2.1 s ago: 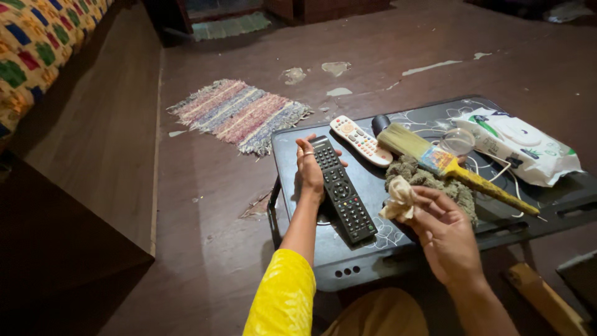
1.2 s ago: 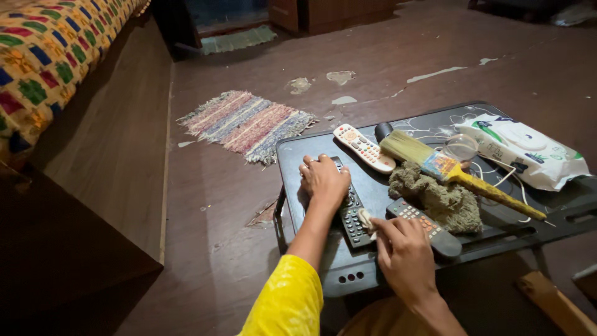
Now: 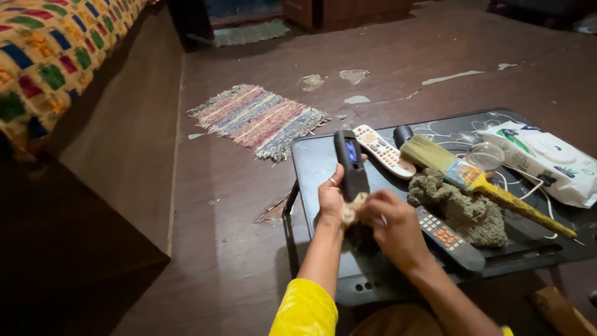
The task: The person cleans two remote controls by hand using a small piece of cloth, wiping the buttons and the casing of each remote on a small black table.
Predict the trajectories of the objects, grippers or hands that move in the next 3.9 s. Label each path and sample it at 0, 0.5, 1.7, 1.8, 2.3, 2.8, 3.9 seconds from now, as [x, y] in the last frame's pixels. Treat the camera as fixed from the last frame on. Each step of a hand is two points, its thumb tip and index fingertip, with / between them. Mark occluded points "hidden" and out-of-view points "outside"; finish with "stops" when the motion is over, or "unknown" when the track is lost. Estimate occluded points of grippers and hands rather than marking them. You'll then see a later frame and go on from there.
long black remote control: [354, 187] [350, 184] [348, 158] [341, 152] [358, 211] [358, 190] [357, 186]
small beige cloth: [354, 210] [356, 213] [348, 186] [344, 177] [332, 132] [346, 126] [372, 210]
left hand: [337, 161]/[361, 155] [332, 164]/[351, 156] [336, 164]/[347, 166] [330, 161]/[346, 165] [334, 164]/[349, 156] [346, 160]/[363, 164] [338, 165]/[362, 158]
right hand: [365, 215]/[359, 210] [371, 228]/[360, 222] [349, 214]/[345, 197] [343, 198]/[339, 184] [330, 152]/[326, 151] [354, 123]/[357, 119] [379, 217]/[377, 198]

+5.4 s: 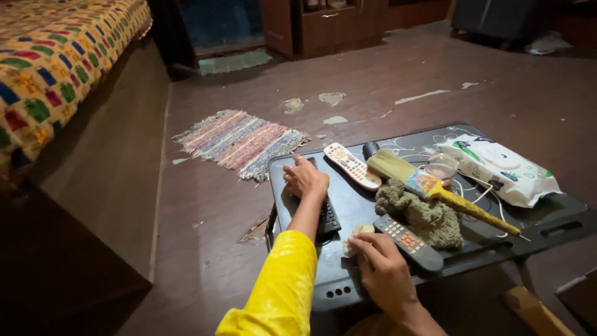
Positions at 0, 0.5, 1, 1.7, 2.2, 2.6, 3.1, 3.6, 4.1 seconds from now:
long black remote control: [324, 205] [306, 185] stops
dark remote with orange buttons: [409, 242] [409, 242] [409, 242] [352, 195] [337, 173] stops
small beige cloth: [358, 238] [362, 236] [443, 255] [365, 212] [343, 186] [357, 185] [337, 198] [357, 191] [338, 192]
left hand: [315, 174]/[292, 156] [351, 169]/[336, 152] [368, 223]/[352, 214] [330, 183]/[356, 186] [316, 166]/[341, 169] [315, 171]/[339, 171] stops
right hand: [358, 253]/[353, 239] [369, 247]/[367, 234] [445, 253]/[444, 246] [366, 207]/[363, 202] [339, 194]/[338, 184] [359, 187]/[359, 183] [339, 208]/[331, 199] [360, 195]/[355, 189] [334, 206]/[333, 197]

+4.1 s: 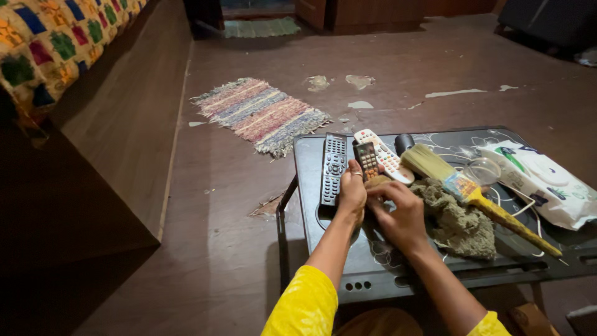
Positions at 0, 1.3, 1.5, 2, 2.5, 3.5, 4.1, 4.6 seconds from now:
small beige cloth: [378, 186] [386, 183] [393, 180] [381, 187] [388, 179] [387, 178] stops
right hand: [371, 200]/[372, 190] [382, 194]/[379, 187] [390, 192]/[390, 185] [379, 190]/[380, 180] [389, 190]/[387, 182] [394, 185]/[395, 175] [395, 196]/[390, 182] [393, 195]/[386, 183]

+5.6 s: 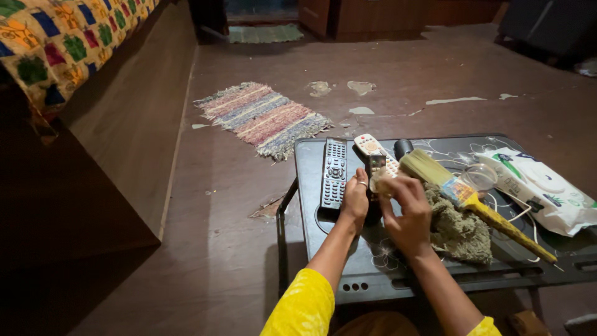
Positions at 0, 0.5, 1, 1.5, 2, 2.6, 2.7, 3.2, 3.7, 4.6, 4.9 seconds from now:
dark remote with orange buttons: [376, 182] [373, 188] [374, 185] [374, 181] [376, 190] [378, 190] [379, 194] [384, 193] [384, 185] [380, 194] [379, 203]
small beige cloth: [380, 183] [392, 187] [382, 192] [375, 188] [393, 179] [397, 180] [381, 180] [401, 185] [391, 184] [399, 186] [380, 181]
left hand: [358, 168]/[381, 176] [356, 167]/[380, 177] [358, 167]/[381, 177] [358, 168]/[381, 176] [362, 169]/[384, 178] [365, 170]/[385, 182] [368, 170]/[388, 181] [373, 171]/[390, 184] [374, 173]/[380, 189] [368, 173]/[381, 191] [367, 172]/[382, 181]
right hand: [384, 193]/[386, 179] [400, 193]/[398, 186] [390, 204]/[382, 194] [382, 200]/[373, 189] [395, 189]/[396, 181] [399, 189]/[397, 180] [394, 191]/[387, 180] [406, 199]/[401, 192] [394, 196]/[390, 190] [403, 200]/[400, 188] [390, 194]/[388, 185]

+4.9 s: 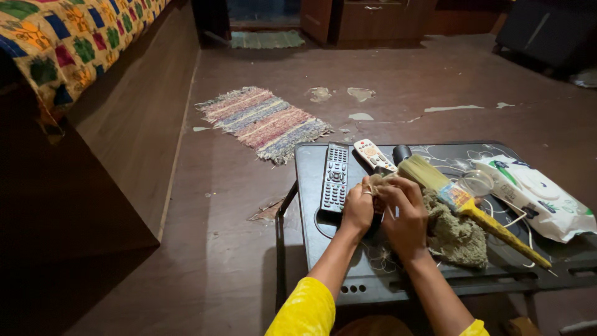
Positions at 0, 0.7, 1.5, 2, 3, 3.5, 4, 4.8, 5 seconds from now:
small beige cloth: [379, 184] [388, 177] [386, 182] [403, 186] [396, 188] [392, 189] [396, 191] [386, 187] [382, 189]
left hand: [366, 175]/[380, 184] [372, 181]/[378, 197] [372, 186]/[375, 201] [372, 183]/[379, 205] [369, 181]/[373, 202] [368, 181]/[378, 201] [369, 180]/[377, 192] [361, 177]/[376, 194] [362, 178]/[374, 193]
right hand: [388, 196]/[386, 188] [393, 190]/[392, 180] [397, 198]/[390, 182] [404, 192]/[402, 182] [401, 199]/[397, 189] [395, 195]/[394, 187] [400, 198]/[398, 193] [392, 193]/[392, 184] [380, 197]/[385, 190]

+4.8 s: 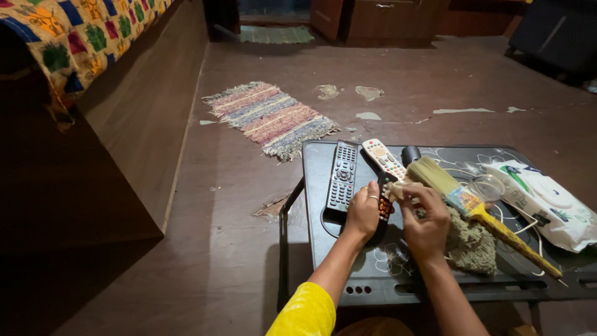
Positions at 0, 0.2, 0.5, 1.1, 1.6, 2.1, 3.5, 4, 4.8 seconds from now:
dark remote with orange buttons: [383, 204] [382, 202] [385, 208] [384, 204] [390, 206] [390, 210] [388, 214] [395, 222] [395, 222]
small beige cloth: [397, 190] [393, 193] [390, 193] [398, 193] [406, 195] [401, 197] [401, 193] [402, 196] [382, 228]
left hand: [372, 179]/[386, 197] [373, 180]/[383, 196] [376, 180]/[387, 194] [373, 180]/[390, 195] [378, 182]/[389, 199] [379, 184]/[388, 201] [381, 185]/[385, 195] [452, 266]/[441, 230] [541, 330]/[542, 288]
right hand: [403, 196]/[405, 188] [391, 201]/[396, 193] [397, 199]/[397, 191] [401, 195]/[404, 191] [410, 202]/[412, 195] [408, 205]/[407, 194] [396, 193]/[405, 184] [395, 196]/[403, 189] [376, 225]/[384, 215]

